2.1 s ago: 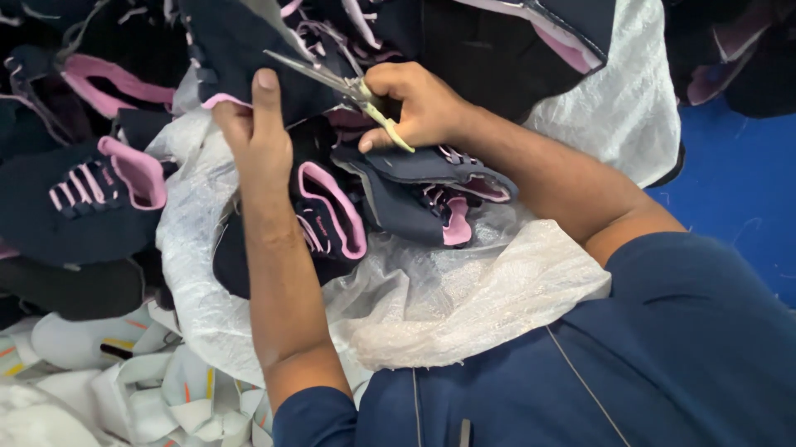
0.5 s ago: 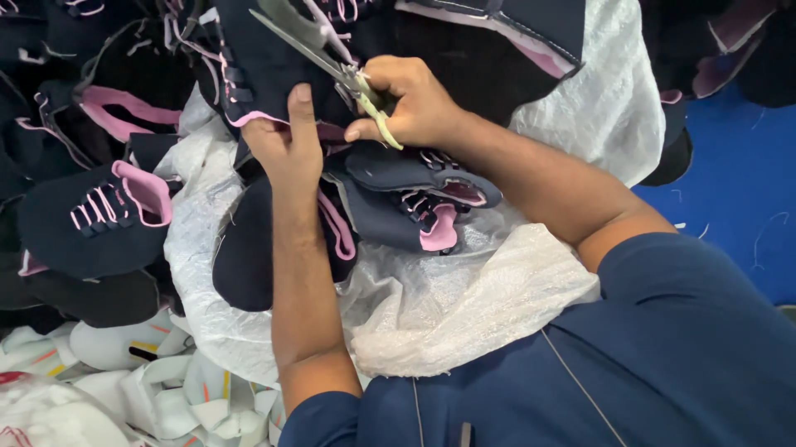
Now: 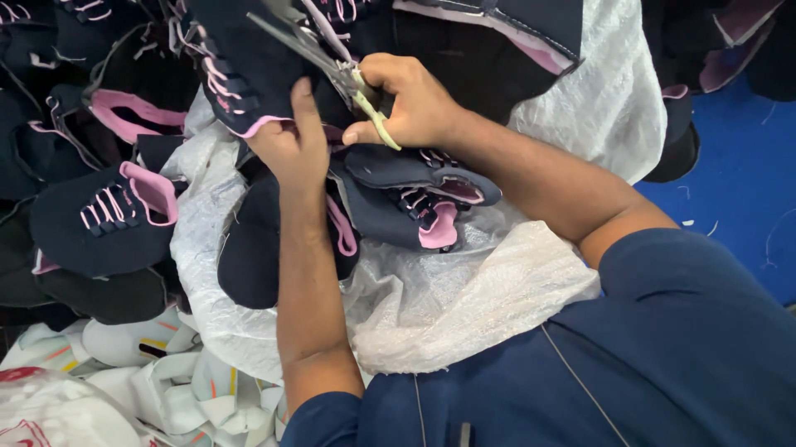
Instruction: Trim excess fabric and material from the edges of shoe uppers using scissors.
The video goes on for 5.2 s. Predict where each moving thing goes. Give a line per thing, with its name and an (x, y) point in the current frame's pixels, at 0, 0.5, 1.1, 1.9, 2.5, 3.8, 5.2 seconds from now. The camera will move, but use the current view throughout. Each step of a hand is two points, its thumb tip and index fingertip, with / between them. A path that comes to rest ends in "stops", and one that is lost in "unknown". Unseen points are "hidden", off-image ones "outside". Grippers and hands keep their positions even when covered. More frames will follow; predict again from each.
scissors with pale yellow handles: (345, 77) (348, 58) (359, 42) (357, 56) (354, 54) (392, 37) (328, 91)
navy shoe upper with pink lining: (264, 65) (263, 55) (275, 55) (228, 66) (226, 79) (229, 85) (209, 115)
left hand: (300, 85)/(289, 68) (320, 78)/(310, 71) (335, 78)/(309, 71) (289, 114)/(250, 85) (278, 119)/(262, 99) (254, 120)/(238, 92) (174, 129)/(135, 96)
right hand: (349, 145)/(369, 104) (351, 120)/(367, 110) (360, 98)/(361, 92) (378, 107)/(372, 109) (372, 102)/(370, 100) (362, 40)/(370, 49) (358, 148)/(359, 131)

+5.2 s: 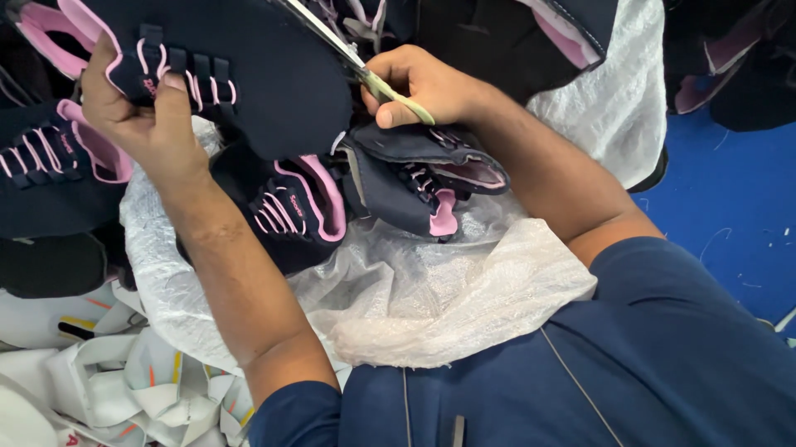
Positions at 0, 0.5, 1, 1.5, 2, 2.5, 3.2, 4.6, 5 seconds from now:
scissors with pale yellow handles: (356, 65) (357, 70) (364, 65) (361, 65) (358, 69) (347, 65) (348, 69) (327, 83) (342, 97)
navy shoe upper with pink lining: (211, 68) (207, 65) (204, 66) (210, 67) (209, 66) (101, 92) (81, 93) hidden hidden
left hand: (168, 77)/(128, 30) (157, 77)/(117, 35) (154, 78)/(120, 37) (160, 75)/(123, 32) (161, 74)/(129, 34) (105, 74)/(98, 39) (125, 90)/(140, 50) outside (13, 48)/(40, 40)
right hand: (382, 129)/(378, 112) (377, 135)/(379, 113) (378, 124)/(394, 109) (376, 124)/(399, 111) (378, 123)/(387, 116) (371, 134)/(372, 114) (359, 130)/(374, 116) (344, 142)/(351, 132) (352, 148)/(370, 139)

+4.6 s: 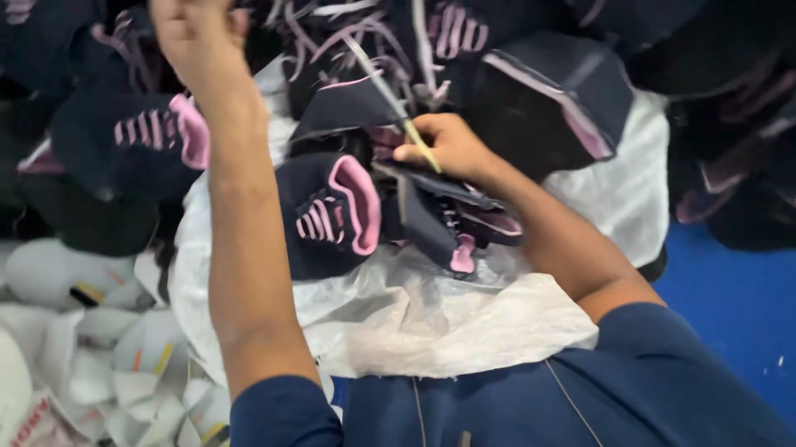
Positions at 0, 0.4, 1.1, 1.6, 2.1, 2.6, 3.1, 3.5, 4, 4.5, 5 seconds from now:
scissors with pale yellow handles: (398, 109) (408, 121) (406, 115) (471, 62) (483, 56) (498, 58) (485, 126) (481, 130) (462, 104) (439, 92) (461, 71)
navy shoe upper with pink lining: hidden (209, 73) (264, 36) outside (400, 23) (427, 48) (396, 86) (395, 81) (423, 107) (316, 128) (418, 146)
left hand: outside (161, 39)/(179, 40) (192, 40)/(181, 18) (353, 80)/(355, 67) (386, 117)/(402, 116) (370, 120)/(381, 117) (389, 140)/(386, 99) (410, 129)/(413, 105) (427, 121)/(409, 53) (346, 100)/(322, 69) (387, 103)/(366, 66)
right hand: (399, 158)/(405, 153) (405, 163)/(421, 162) (407, 160)/(420, 158) (446, 109)/(433, 110) (469, 86)/(430, 96) (467, 92)/(431, 95) (475, 96)/(415, 126) (478, 106)/(418, 129) (436, 129)/(435, 126) (430, 133)/(427, 130) (468, 116)/(423, 112)

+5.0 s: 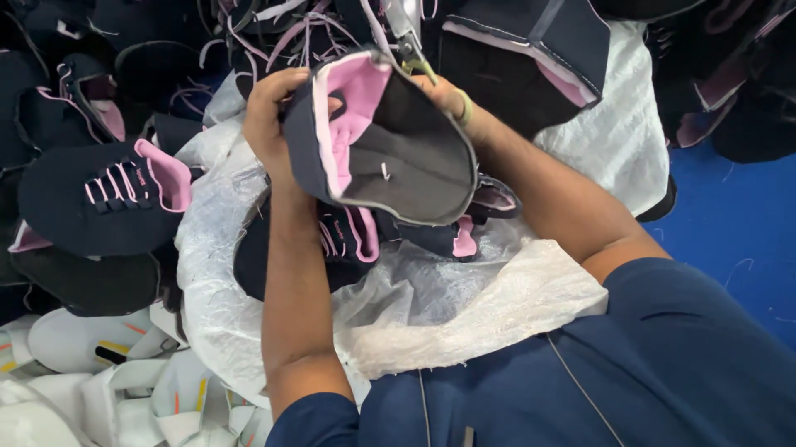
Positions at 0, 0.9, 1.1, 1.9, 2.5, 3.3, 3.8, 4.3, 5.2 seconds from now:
scissors with pale yellow handles: (409, 47) (389, 93) (375, 90) (374, 103) (376, 108) (375, 103) (379, 103) (371, 110) (388, 117)
navy shoe upper with pink lining: (379, 143) (340, 142) (330, 137) (315, 149) (316, 148) (330, 144) (297, 166) (297, 168) (337, 192)
left hand: (333, 105)/(299, 72) (339, 104)/(294, 60) (326, 103)/(286, 72) (245, 107)/(238, 99) (247, 102)/(249, 99) (277, 94)/(218, 78) (274, 116)/(238, 106) (274, 106)/(231, 95) (308, 106)/(297, 85)
right hand: (427, 98)/(380, 100) (377, 131)/(384, 118) (380, 129)/(400, 101) (399, 121)/(416, 103) (398, 127)/(414, 98) (395, 128)/(415, 101) (385, 150)/(414, 114) (382, 152)/(408, 131) (398, 154)/(419, 128)

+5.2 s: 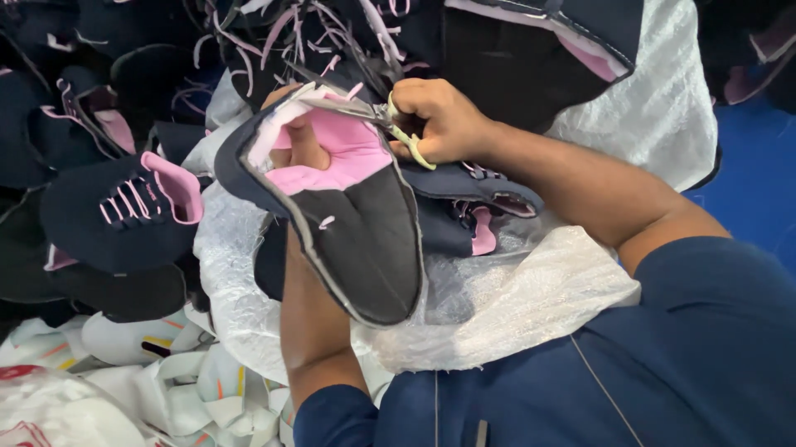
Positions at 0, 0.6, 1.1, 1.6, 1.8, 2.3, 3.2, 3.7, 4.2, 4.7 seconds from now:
scissors with pale yellow handles: (378, 114) (376, 110) (369, 102) (370, 107) (371, 104) (365, 107) (369, 89) (360, 91) (355, 112) (357, 111)
navy shoe upper with pink lining: (333, 196) (328, 184) (299, 181) (298, 169) (287, 170) (266, 151) (186, 119) (251, 127) (205, 126) (238, 149)
left hand: (293, 110)/(280, 88) (262, 112)/(241, 91) (330, 114)/(277, 95) (298, 97)/(211, 68) (280, 98)/(271, 83) (272, 95)/(271, 130) (276, 96)/(264, 79) (297, 98)/(274, 92) (270, 111)/(226, 83) (228, 137)/(261, 99)
right hand: (393, 153)/(413, 123) (388, 151)/(405, 115) (377, 152)/(398, 114) (384, 149)/(408, 123) (385, 150)/(404, 118) (378, 154)/(405, 127) (375, 140)/(402, 120) (372, 137)/(401, 116) (387, 137)/(397, 121) (376, 155)/(398, 114)

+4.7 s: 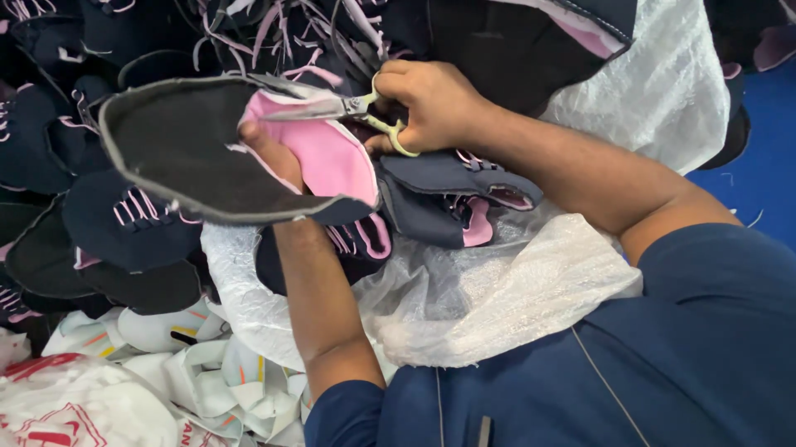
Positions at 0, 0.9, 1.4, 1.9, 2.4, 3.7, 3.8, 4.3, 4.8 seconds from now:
scissors with pale yellow handles: (350, 106) (361, 101) (360, 89) (354, 79) (357, 74) (353, 65) (354, 62) (355, 59) (352, 64)
navy shoe upper with pink lining: (236, 151) (234, 137) (195, 141) (217, 96) (271, 94) (250, 97) (257, 93) (289, 96) (278, 95)
left hand: (224, 141)/(257, 99) (261, 118)/(311, 82) (261, 118)/(302, 85) (264, 101)/(295, 78) (281, 101)/(295, 66) (320, 114)/(280, 90) (309, 113)/(279, 93) (288, 115)/(275, 99) (292, 115)/(266, 95)
right hand: (371, 149)/(391, 106) (374, 144)/(397, 116) (368, 135)/(399, 95) (367, 126)/(401, 98) (373, 123)/(397, 92) (373, 132)/(397, 94) (373, 132)/(398, 95) (374, 132)/(396, 96) (371, 141)/(399, 104)

